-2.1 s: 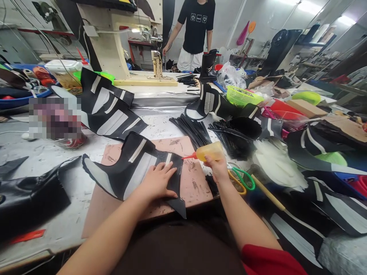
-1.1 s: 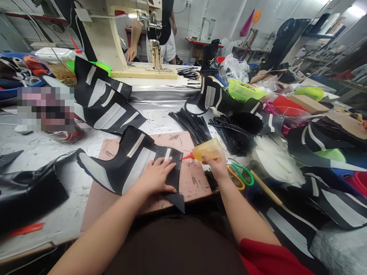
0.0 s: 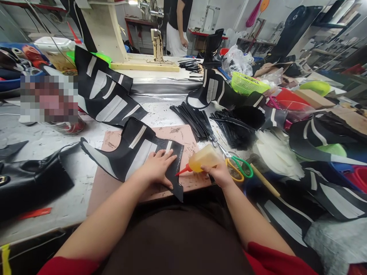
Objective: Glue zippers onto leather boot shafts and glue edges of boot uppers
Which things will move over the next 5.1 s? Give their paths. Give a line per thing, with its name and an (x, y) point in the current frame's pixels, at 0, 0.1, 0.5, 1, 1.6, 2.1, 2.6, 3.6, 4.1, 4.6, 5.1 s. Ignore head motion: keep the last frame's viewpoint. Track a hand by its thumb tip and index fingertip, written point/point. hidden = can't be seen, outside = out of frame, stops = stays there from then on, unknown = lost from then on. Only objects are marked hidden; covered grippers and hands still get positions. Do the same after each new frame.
yellow glue bottle with red nozzle: (202, 160) (204, 159) (206, 159) (206, 166) (210, 168) (246, 156) (231, 159) (172, 129) (174, 133) (180, 144) (184, 152)
black leather boot upper with gray strips: (136, 154) (137, 154) (137, 153) (137, 155) (137, 153) (145, 166) (121, 172) stops
right hand: (200, 164)/(205, 154) (201, 165)/(206, 155) (204, 167)/(209, 157) (204, 174)/(207, 163) (210, 176)/(211, 164) (253, 161)/(241, 151) (233, 164)/(224, 152) (167, 134)/(176, 125) (170, 138)/(178, 130) (176, 147)/(178, 140) (181, 156)/(184, 149)

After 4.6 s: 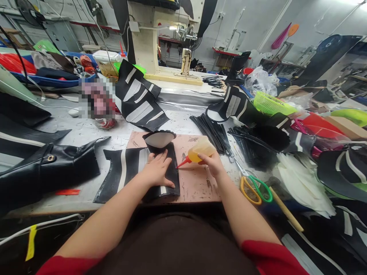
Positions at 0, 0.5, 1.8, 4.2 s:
yellow glue bottle with red nozzle: (200, 151) (204, 159) (206, 165) hidden
right hand: (197, 153)/(198, 148) (202, 163)/(203, 157) (202, 173)/(207, 158) outside

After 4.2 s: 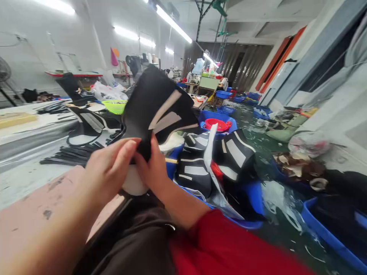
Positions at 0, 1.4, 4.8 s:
black leather boot upper with gray strips: (154, 118) (188, 175) hidden
left hand: (134, 146)/(138, 145) (124, 223)/(126, 210) unknown
right hand: (131, 152)/(148, 128) (202, 182)/(201, 185) (159, 138)/(163, 139)

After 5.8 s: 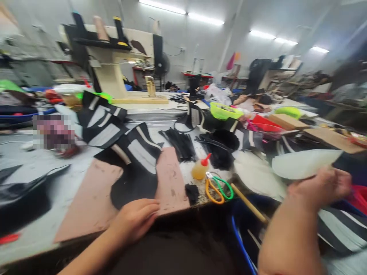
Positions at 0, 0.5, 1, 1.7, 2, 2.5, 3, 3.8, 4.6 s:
black leather boot upper with gray strips: (135, 164) (126, 162) (126, 162) (126, 162) (126, 162) (126, 162) (129, 172) (129, 172) (109, 178)
white semicircular toe reinforcement piece: (225, 175) (174, 199) (167, 215) (143, 187) (142, 188) (137, 193) (135, 207) (141, 207) (63, 217)
left hand: (153, 214)/(160, 210) (163, 219)/(170, 218) (158, 225)/(160, 232) (126, 188)/(126, 188) (132, 194)/(136, 193) (125, 193)/(129, 190) (123, 207)/(119, 212) (128, 218)/(138, 204) (113, 193)/(112, 193)

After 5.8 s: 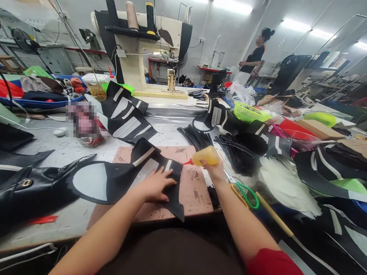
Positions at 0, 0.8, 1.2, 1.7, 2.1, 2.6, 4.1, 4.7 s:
yellow glue bottle with red nozzle: (205, 157) (207, 159) (206, 159) (208, 160) (207, 164) (203, 173) (206, 186) (205, 192)
right hand: (201, 159)/(206, 155) (203, 160)/(209, 157) (203, 160)/(209, 157) (204, 162)/(210, 158) (203, 166)/(209, 161) (202, 175)/(206, 169) (203, 189)/(209, 181) (202, 196)/(206, 182)

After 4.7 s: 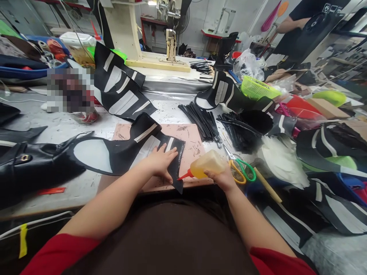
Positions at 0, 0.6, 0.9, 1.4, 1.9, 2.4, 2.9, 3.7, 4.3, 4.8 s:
yellow glue bottle with red nozzle: (206, 165) (209, 165) (233, 163) (253, 161) (230, 151) (180, 128) (180, 127) (186, 138) (192, 148) (193, 159)
black leather boot upper with gray strips: (139, 153) (139, 153) (136, 153) (137, 168) (131, 161) stops
white semicircular toe reinforcement piece: (93, 154) (93, 155) (90, 158) (142, 140) (144, 128) (140, 132) stops
left hand: (171, 184)/(178, 154) (171, 184)/(178, 154) (171, 171)/(165, 153) (127, 161)/(132, 166) (157, 181)/(161, 156) (159, 183)/(159, 150) stops
right hand: (203, 169)/(206, 157) (206, 173)/(208, 156) (236, 164)/(229, 154) (261, 163)/(250, 151) (231, 153)/(224, 147) (176, 130)/(184, 123) (175, 130)/(184, 123) (184, 140)/(187, 134) (191, 152)/(193, 147) (191, 163)/(195, 154)

